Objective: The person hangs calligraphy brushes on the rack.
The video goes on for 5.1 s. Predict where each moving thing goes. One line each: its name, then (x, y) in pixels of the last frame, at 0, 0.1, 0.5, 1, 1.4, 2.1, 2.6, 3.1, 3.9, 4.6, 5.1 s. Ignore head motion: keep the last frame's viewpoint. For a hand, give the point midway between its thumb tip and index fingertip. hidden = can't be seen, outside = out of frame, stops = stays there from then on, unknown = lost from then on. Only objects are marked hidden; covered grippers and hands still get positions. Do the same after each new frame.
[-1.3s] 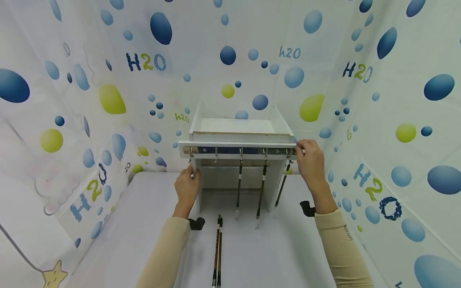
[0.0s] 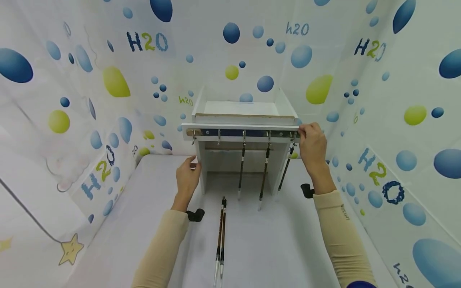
brown calligraphy brush with white tip: (220, 236) (220, 236) (220, 236) (219, 234) (219, 233) (217, 228) (217, 210) (215, 190) (216, 186) (217, 182) (218, 172)
left hand: (192, 160) (192, 165) (208, 200) (215, 221) (215, 225) (213, 220) (213, 203) (211, 188) (212, 183) (212, 182) (213, 177)

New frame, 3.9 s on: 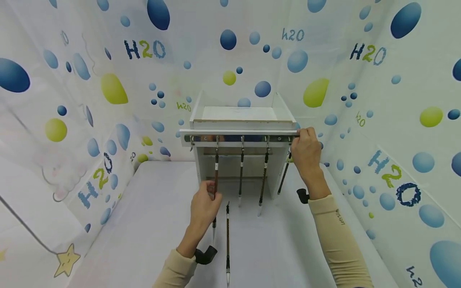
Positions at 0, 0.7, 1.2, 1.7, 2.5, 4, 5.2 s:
brown calligraphy brush with white tip: (215, 191) (216, 187) (217, 178) stops
left hand: (211, 189) (211, 187) (212, 183) (213, 178) (214, 176) (222, 225) (223, 227)

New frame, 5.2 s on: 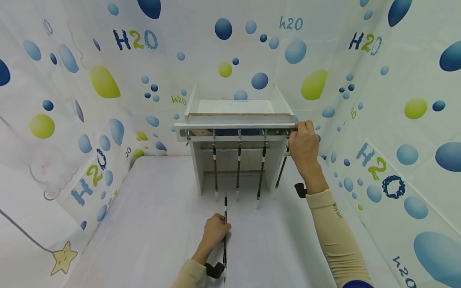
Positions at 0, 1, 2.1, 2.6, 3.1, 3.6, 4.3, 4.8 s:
brown calligraphy brush with white tip: (225, 233) (216, 208) (194, 195) (192, 191) (192, 187) (192, 181) (190, 175) (190, 175)
left hand: (221, 222) (212, 199) (188, 184) (186, 180) (186, 181) (185, 179) (185, 175) (185, 175)

